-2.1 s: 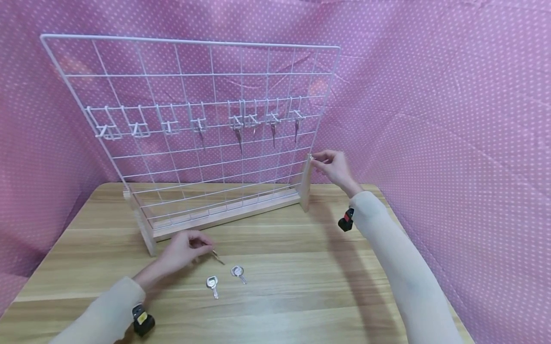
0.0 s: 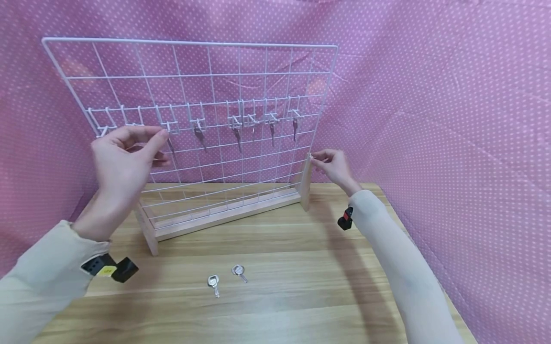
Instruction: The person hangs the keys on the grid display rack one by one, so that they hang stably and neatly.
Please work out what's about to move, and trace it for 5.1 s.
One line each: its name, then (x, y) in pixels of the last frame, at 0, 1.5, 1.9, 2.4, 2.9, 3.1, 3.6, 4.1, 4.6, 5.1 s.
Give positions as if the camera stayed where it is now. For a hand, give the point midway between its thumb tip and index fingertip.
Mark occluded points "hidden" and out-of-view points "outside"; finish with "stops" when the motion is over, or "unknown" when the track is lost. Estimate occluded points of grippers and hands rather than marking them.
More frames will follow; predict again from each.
left hand: (165, 132) (176, 168) (196, 220) (207, 271) (211, 281) (212, 282) (214, 283) (211, 282) stops

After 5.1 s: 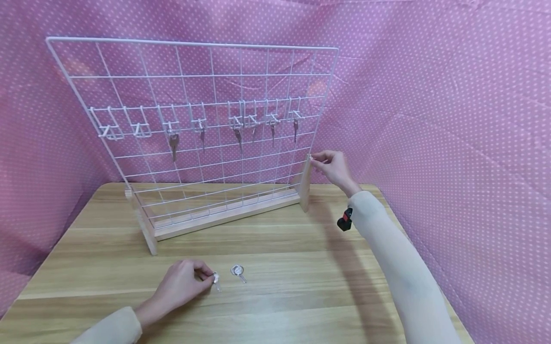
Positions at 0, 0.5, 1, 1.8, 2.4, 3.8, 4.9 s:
silver key with ring: (215, 281) (211, 273) (192, 229) (144, 157) (138, 148) stops
left hand: (210, 279) (204, 267) (186, 226) (134, 152) (128, 138) (224, 260) (237, 274)

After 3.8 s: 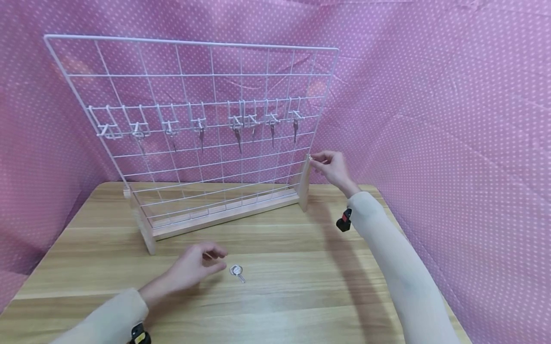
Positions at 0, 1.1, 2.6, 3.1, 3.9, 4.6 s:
round-headed silver key with ring: (238, 272) (239, 275) (246, 271) (245, 270) (239, 273) (206, 220)
left hand: (223, 259) (236, 273) (241, 271) (238, 272) (235, 268) (200, 219)

